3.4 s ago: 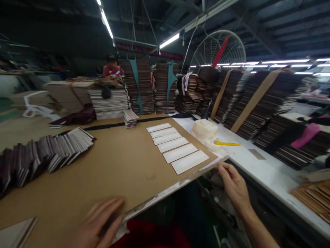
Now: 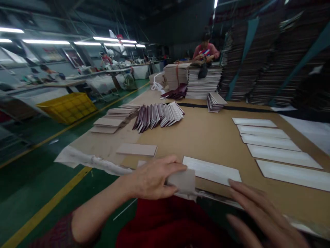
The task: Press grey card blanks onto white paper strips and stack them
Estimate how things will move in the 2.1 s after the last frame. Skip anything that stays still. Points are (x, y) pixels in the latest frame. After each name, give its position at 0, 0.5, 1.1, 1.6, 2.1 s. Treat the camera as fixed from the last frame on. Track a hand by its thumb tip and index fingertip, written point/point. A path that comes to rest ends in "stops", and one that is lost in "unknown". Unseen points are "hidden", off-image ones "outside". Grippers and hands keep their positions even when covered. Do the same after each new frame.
grey card blank: (173, 178) (208, 192) (218, 171) (213, 172) (213, 172)
left hand: (174, 188)/(186, 171) (205, 205)/(212, 172) (187, 173)/(189, 156) stops
right hand: (232, 217)/(225, 193) (239, 215)/(231, 193) (245, 188)/(238, 173) (238, 186)/(231, 170) (237, 186)/(230, 172)

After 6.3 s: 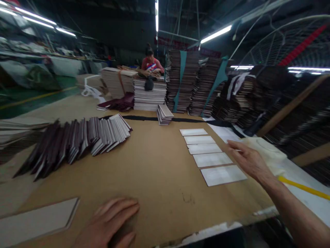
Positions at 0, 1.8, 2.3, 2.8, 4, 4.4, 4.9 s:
white paper strip: (223, 175) (223, 175) (223, 175) (223, 175) (173, 209) (173, 203) (174, 203)
grey card blank: hidden (23, 235) (25, 230) outside (172, 207) (168, 215) (168, 216)

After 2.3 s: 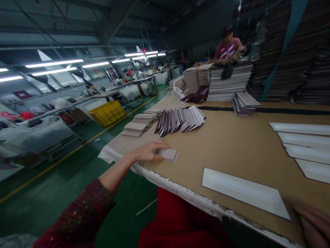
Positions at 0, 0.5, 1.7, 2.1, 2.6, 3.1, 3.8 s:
white paper strip: (243, 191) (243, 191) (243, 198) (241, 193) (242, 193) (242, 193) (238, 190)
grey card blank: (161, 152) (190, 177) (246, 185) (237, 185) (235, 184) (237, 184) (242, 183)
left hand: (162, 159)/(168, 150) (190, 185)/(199, 171) (209, 185)/(212, 168) (210, 188)/(212, 169) (209, 184)/(212, 169) (209, 183)/(212, 173) (207, 182)/(212, 173)

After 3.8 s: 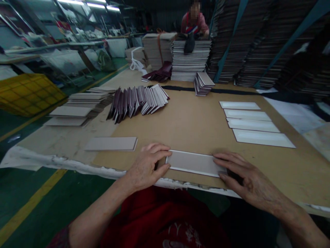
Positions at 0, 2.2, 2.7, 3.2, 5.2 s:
white paper strip: (195, 164) (212, 74) (203, 77) hidden hidden
grey card blank: (195, 163) (211, 69) (202, 73) (206, 78) (206, 78)
right hand: (222, 174)/(213, 162) (217, 79)/(218, 77) (206, 87)/(208, 83) (278, 123)/(274, 117) unknown

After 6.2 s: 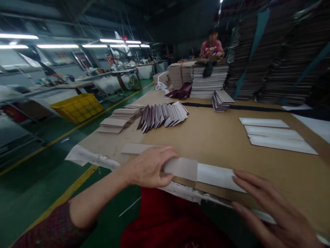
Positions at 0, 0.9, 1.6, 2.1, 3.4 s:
white paper strip: (217, 176) (217, 177) (216, 184) (217, 179) (211, 176)
grey card blank: (173, 165) (235, 166) (219, 177) (217, 176) (211, 174)
left hand: (169, 174)/(178, 160) (189, 181)/(190, 163) (191, 179)/(191, 162) (190, 178)/(192, 164) (189, 174)/(192, 167)
right hand: (237, 211)/(233, 180) (267, 191)/(261, 175) (248, 194)/(240, 176) (246, 193)/(238, 177) (243, 191)/(234, 180)

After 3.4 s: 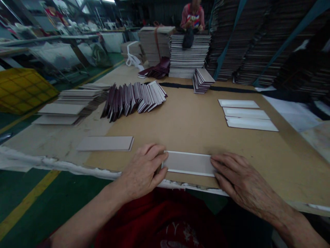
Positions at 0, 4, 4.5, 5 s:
grey card blank: (189, 163) hidden (203, 72) (203, 72)

